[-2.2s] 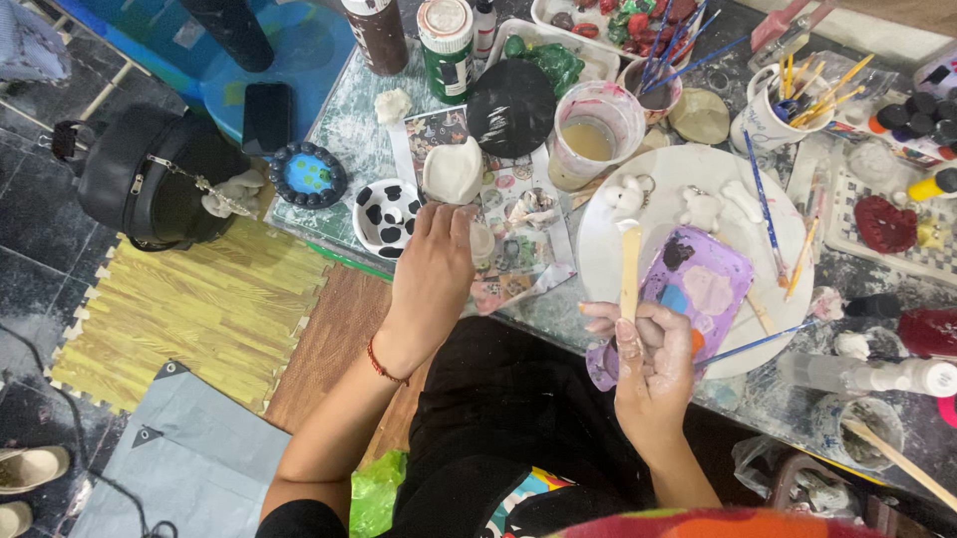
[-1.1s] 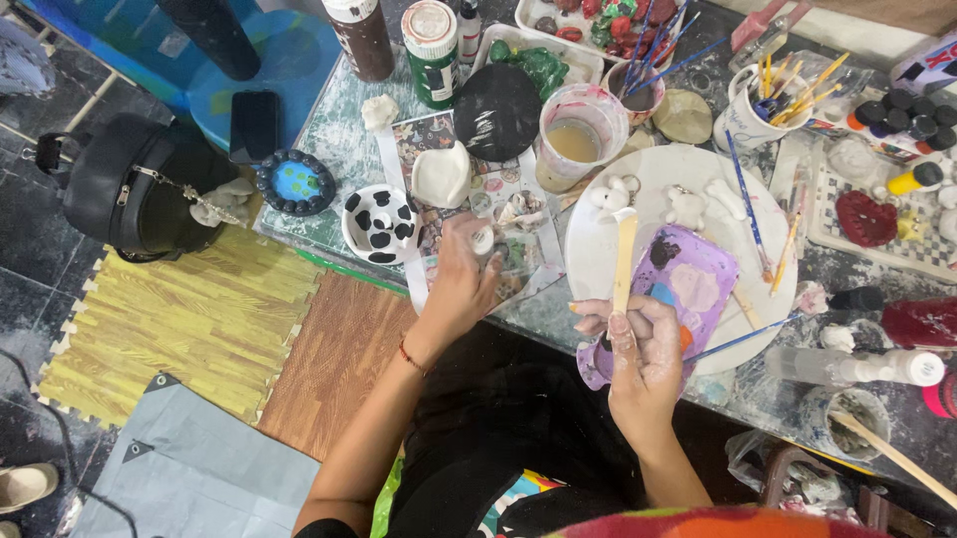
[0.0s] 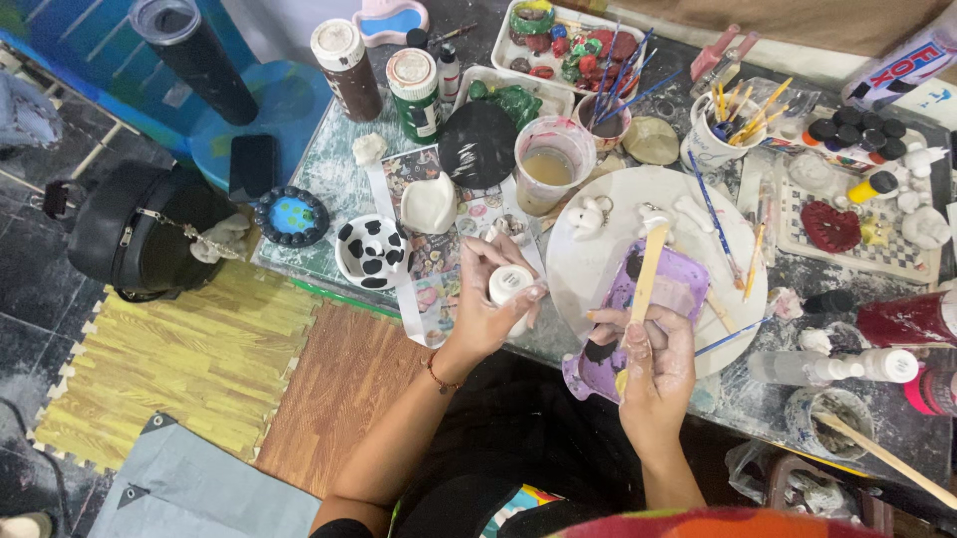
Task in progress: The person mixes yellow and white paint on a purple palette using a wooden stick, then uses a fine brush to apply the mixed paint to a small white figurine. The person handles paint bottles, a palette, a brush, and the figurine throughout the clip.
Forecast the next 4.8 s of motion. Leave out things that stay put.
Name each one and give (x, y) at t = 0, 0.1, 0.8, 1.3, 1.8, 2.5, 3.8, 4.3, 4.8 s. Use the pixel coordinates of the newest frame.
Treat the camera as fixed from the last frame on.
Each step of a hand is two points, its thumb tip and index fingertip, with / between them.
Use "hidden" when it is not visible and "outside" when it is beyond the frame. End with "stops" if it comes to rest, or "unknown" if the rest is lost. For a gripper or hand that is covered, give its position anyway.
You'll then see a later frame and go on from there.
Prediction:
small white paint bottle: (511, 291) (512, 294) (523, 294) (525, 300) (522, 294) (515, 287) (498, 249) (490, 231) (496, 225)
left hand: (537, 289)/(500, 262) (523, 275)/(503, 259) (501, 255)/(520, 229) (516, 265)/(517, 228) (525, 259)/(535, 244) (506, 250)/(522, 238) (491, 222)/(489, 217) (498, 235)/(488, 211) (511, 228)/(498, 200)

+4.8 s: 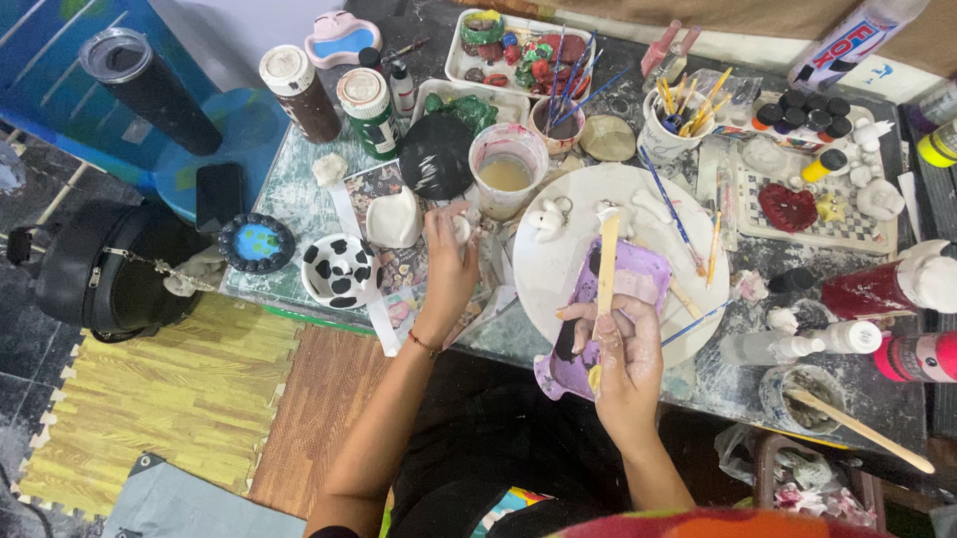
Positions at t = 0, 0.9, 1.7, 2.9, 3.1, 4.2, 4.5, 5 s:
small white paint bottle: (461, 233) (489, 248) stops
wooden stick with white tip: (607, 266) (552, 289) (579, 290) (564, 278) (566, 277) (566, 279) stops
purple paint palette: (613, 309) (613, 309) (648, 316) (637, 313) stops
fine blue paintbrush: (679, 333) (679, 333) (699, 364) (693, 457) (692, 449) (698, 466) (682, 459) (689, 465)
left hand: (477, 234)/(460, 208) (560, 321)/(563, 331) (594, 336)/(580, 302) stops
right hand: (602, 321)/(601, 308) (686, 394)/(694, 392) (690, 389)/(696, 390) (665, 475)/(669, 464) (669, 490)/(671, 467) (677, 493)/(669, 472) (667, 499)/(675, 476) (674, 497)/(670, 483)

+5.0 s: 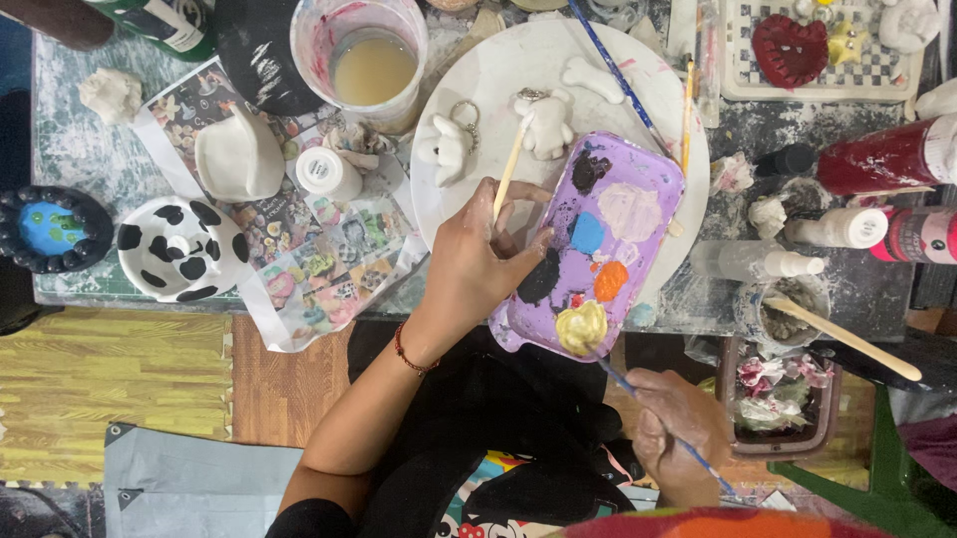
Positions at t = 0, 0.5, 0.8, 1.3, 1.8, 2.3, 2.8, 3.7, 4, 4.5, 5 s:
fine blue paintbrush: (664, 423) (654, 403) (669, 408) (655, 407) (672, 406) (672, 410) (670, 422) (651, 431) (673, 420) (683, 416) (655, 413)
right hand: (647, 408)/(643, 392) (651, 407)/(649, 389) (689, 436)/(666, 391) (645, 404)/(643, 390) (654, 395)/(648, 376) (655, 394)/(650, 378) (659, 415)/(658, 396) (644, 416)/(649, 399) (648, 408)/(658, 390) (654, 397)/(661, 379) (644, 393)/(639, 390)

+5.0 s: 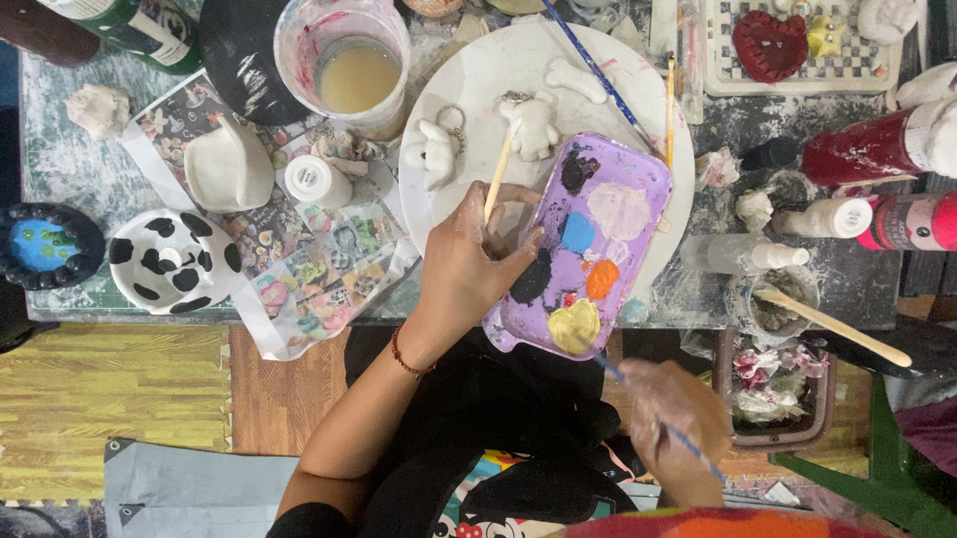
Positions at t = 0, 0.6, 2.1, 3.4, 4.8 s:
fine blue paintbrush: (649, 409) (645, 411) (671, 426) (657, 411) (665, 408)
right hand: (638, 389)/(633, 386) (631, 407)/(639, 388) (628, 421)/(651, 392) (642, 409)/(656, 392) (651, 394)/(654, 381)

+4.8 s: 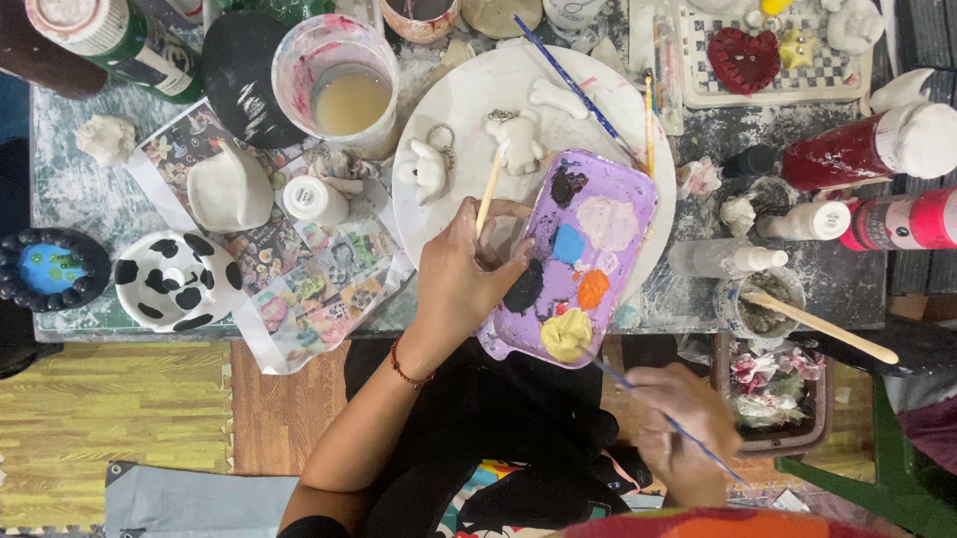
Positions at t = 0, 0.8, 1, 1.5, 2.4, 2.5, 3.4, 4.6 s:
fine blue paintbrush: (655, 409) (639, 411) (644, 420) (665, 387) (625, 423) (621, 427) (639, 413) (641, 418)
right hand: (640, 395)/(644, 383) (626, 414)/(633, 399) (637, 421)/(631, 395) (663, 387)/(651, 372) (606, 417)/(611, 392) (603, 404)/(602, 380) (630, 408)/(633, 386) (632, 415)/(626, 396)

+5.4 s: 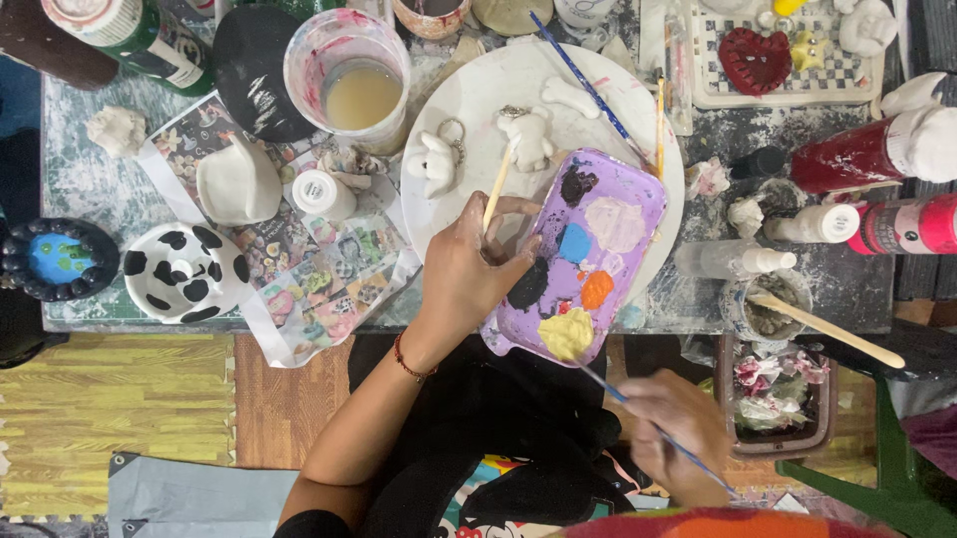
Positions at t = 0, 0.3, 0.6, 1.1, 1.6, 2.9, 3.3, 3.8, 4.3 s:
small white paint bottle: (321, 194) (321, 194) (321, 194) (321, 194) (321, 194) (321, 194) (321, 194) (314, 187) (403, 322)
wooden stick with white tip: (496, 185) (492, 185) (491, 188) (515, 157) (367, 170) (348, 245) (421, 311) (516, 282) (452, 277)
purple paint palette: (582, 257) (579, 256) (578, 258) (552, 250) (524, 237) (490, 238) stops
fine blue paintbrush: (650, 421) (647, 419) (655, 419) (644, 381) (566, 329) (500, 272) (487, 282) stops
round white turntable: (543, 182) (543, 182) (543, 182) (534, 179) (542, 186) (517, 215) stops
left hand: (537, 245)/(522, 210) (536, 245)/(515, 210) (533, 245)/(517, 212) (514, 209)/(490, 176) (437, 199)/(420, 182) (346, 284)/(380, 283) (411, 338)/(444, 322) (338, 216)/(263, 176) (423, 341)/(379, 304)
right hand: (624, 410)/(634, 394) (634, 406)/(644, 394) (638, 402)/(643, 393) (646, 390)/(656, 362) (560, 324)/(569, 310) (572, 318)/(591, 286) (441, 356)/(448, 342) (495, 319)/(488, 315) (404, 350)/(440, 336)

